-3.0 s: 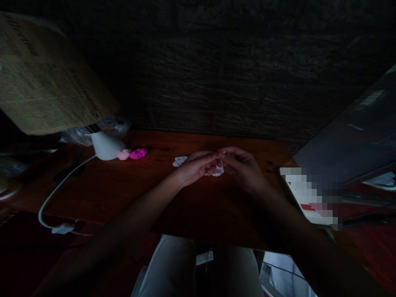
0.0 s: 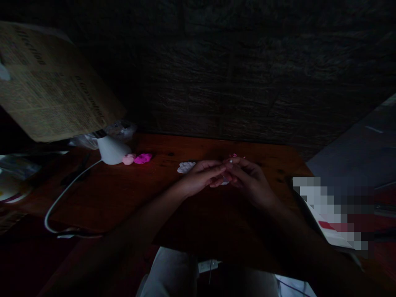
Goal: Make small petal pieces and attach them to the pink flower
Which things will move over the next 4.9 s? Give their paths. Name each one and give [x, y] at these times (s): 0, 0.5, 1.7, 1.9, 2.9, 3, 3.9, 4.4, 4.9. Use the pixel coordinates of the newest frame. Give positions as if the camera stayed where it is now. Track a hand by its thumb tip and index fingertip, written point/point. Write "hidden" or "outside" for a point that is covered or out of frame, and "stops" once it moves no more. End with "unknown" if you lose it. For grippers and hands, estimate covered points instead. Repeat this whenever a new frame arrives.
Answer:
small rolled pale clay petal: [230, 162] [226, 164] [229, 161] [228, 163] [227, 160] [226, 160] [224, 160] [221, 158] [221, 158]
left hand: [229, 166]/[231, 174] [227, 165]/[231, 173] [227, 162]/[231, 173] [228, 163]/[231, 174] [226, 161]/[230, 170] [226, 161]/[230, 170] [224, 158]/[224, 164] [226, 162]/[223, 161] [226, 163]/[225, 164]

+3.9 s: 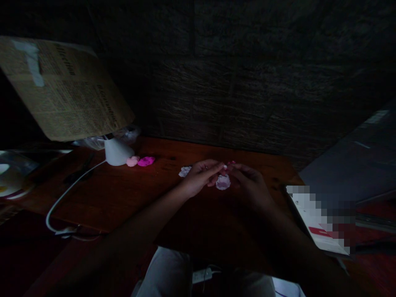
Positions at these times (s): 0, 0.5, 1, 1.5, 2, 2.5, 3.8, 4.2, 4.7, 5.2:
small rolled pale clay petal: [225, 167] [222, 164] [223, 164] [218, 161] [219, 160] [225, 171] [228, 168] [227, 168] [225, 170] [218, 188]
left hand: [225, 164]/[225, 170] [227, 168]/[224, 168] [227, 169]/[226, 170] [225, 167]/[223, 168] [223, 164]/[223, 166] [229, 173]/[228, 178] [228, 170]/[231, 178] [229, 171]/[231, 177] [227, 170]/[228, 177] [218, 167]/[217, 169]

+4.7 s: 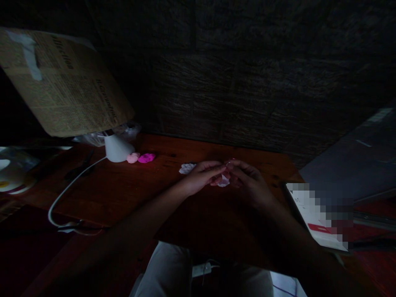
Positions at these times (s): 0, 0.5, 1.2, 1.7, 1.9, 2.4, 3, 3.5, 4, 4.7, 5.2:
flat pale pink clay lump: [187, 168] [192, 167] [199, 166] [211, 173] [211, 175] [210, 174] [206, 169] [207, 169] [197, 167] [199, 172] [199, 172]
small rolled pale clay petal: [226, 167] [218, 185] [208, 207] stops
tiny pale clay piece: hidden hidden hidden hidden hidden hidden [225, 168] [223, 169] [222, 170] [220, 172] [220, 175]
left hand: [228, 166]/[228, 174] [219, 163]/[218, 166] [205, 171]/[202, 163] [216, 177]/[212, 168] [217, 178]/[213, 173] [217, 177]/[215, 171] [213, 170]/[211, 164] [214, 171]/[211, 164] [205, 171]/[201, 171] [219, 181]/[220, 170] [219, 180]/[218, 170]
right hand: [228, 166]/[226, 166] [227, 170]/[225, 171] [212, 183]/[209, 182] [217, 179]/[213, 176] [218, 179]/[214, 177] [217, 177]/[217, 178] [226, 169]/[223, 166] [222, 173]/[218, 167] [220, 173]/[218, 170] [220, 174]/[216, 172] [219, 173]/[216, 177]

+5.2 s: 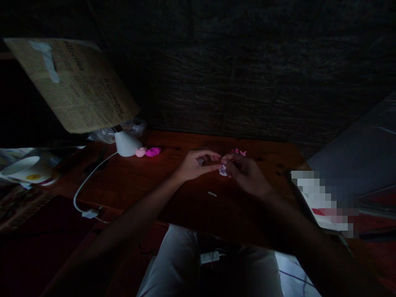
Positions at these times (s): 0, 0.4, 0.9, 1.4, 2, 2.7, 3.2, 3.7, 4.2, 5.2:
tiny pale clay piece: [222, 163] [220, 162] [220, 158] [220, 157] [219, 158] [219, 158] [215, 153] [216, 152] [219, 156] [223, 160]
left hand: [222, 168]/[221, 159] [222, 168]/[223, 160] [221, 163]/[221, 158] [221, 161]/[220, 159] [222, 162]/[219, 162] [221, 160]/[219, 162] [219, 154]/[215, 158] [220, 153]/[215, 160] [222, 157]/[218, 161] [225, 162]/[219, 166]

